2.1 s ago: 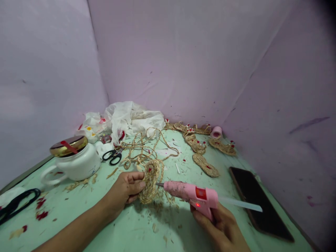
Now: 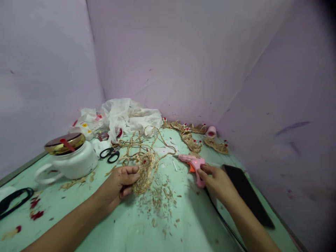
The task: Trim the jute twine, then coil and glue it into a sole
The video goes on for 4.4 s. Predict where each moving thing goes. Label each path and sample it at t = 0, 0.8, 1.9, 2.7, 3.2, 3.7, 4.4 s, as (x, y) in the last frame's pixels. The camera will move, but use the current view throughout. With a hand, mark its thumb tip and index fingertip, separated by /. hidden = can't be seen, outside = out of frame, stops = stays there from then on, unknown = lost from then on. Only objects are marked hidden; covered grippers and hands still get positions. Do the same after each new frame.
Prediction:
coiled jute sole: (145, 173) (155, 199) (153, 199) (155, 208) (151, 203) (159, 212) (161, 213)
loose braided jute twine: (143, 143) (143, 143) (148, 151) (149, 154) (157, 156) (153, 156) (152, 157)
left hand: (142, 174)/(140, 175) (155, 197)/(154, 203) (155, 198)/(151, 203) (153, 207)/(147, 217) (149, 191)/(143, 206) (154, 210)/(158, 197) (151, 231)/(157, 206)
right hand: (195, 169)/(197, 173) (169, 168)/(164, 180) (175, 171)/(177, 175) (182, 187)/(183, 190) (190, 184)/(189, 186) (183, 197)/(186, 202) (180, 223)/(175, 222)

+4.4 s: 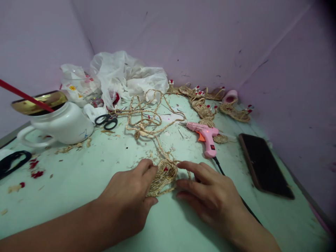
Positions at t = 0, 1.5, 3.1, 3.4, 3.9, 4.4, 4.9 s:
coiled jute sole: (162, 178) (163, 176) (158, 180) (159, 177) (160, 176) (157, 174) (157, 171)
left hand: (150, 194)/(158, 172) (161, 191)/(156, 174) (148, 173)/(151, 177) (149, 178)/(153, 181) (157, 194)/(158, 180) (150, 187)/(157, 175) (152, 185)/(156, 179)
right hand: (182, 189)/(176, 187) (184, 190)/(183, 192) (171, 188)/(165, 188) (169, 186)/(164, 188) (166, 187)/(163, 188) (162, 185)/(159, 182) (161, 182)/(155, 178)

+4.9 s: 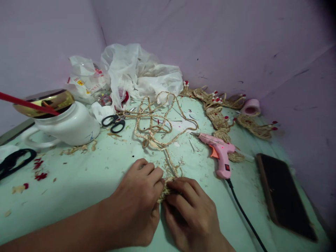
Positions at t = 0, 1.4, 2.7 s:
coiled jute sole: (165, 189) (157, 182) (164, 177)
left hand: (159, 205)/(163, 198) (153, 190)/(161, 170) (156, 186)/(165, 172)
right hand: (169, 204)/(163, 199) (214, 178)/(211, 180) (220, 161)/(220, 161)

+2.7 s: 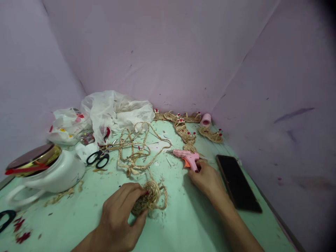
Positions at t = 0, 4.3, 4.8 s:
coiled jute sole: (146, 197) (144, 188) (147, 191)
left hand: (141, 209)/(146, 193) (134, 197)/(140, 188) (135, 200)/(142, 193)

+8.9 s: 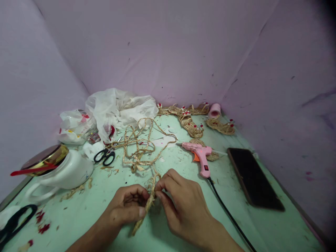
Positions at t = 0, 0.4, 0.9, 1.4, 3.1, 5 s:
coiled jute sole: (145, 209) (140, 191) (145, 200) (134, 218) (145, 190) (160, 247)
loose braided jute twine: (143, 146) (143, 146) (143, 146) (143, 148) hidden (165, 142)
left hand: (145, 214)/(149, 203) (138, 201)/(138, 188) (136, 211)/(145, 200) (121, 226)/(137, 213) (135, 197)/(139, 190) outside
right hand: (161, 193)/(156, 194) (192, 171)/(188, 171) (172, 178)/(162, 188) (150, 195)/(138, 178) unknown

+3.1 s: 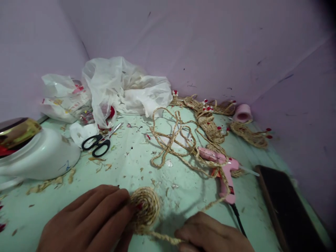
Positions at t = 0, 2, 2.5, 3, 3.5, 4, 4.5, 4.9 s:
coiled jute sole: (143, 210) outside outside outside outside outside outside outside
left hand: (127, 218)/(135, 209) outside outside unknown

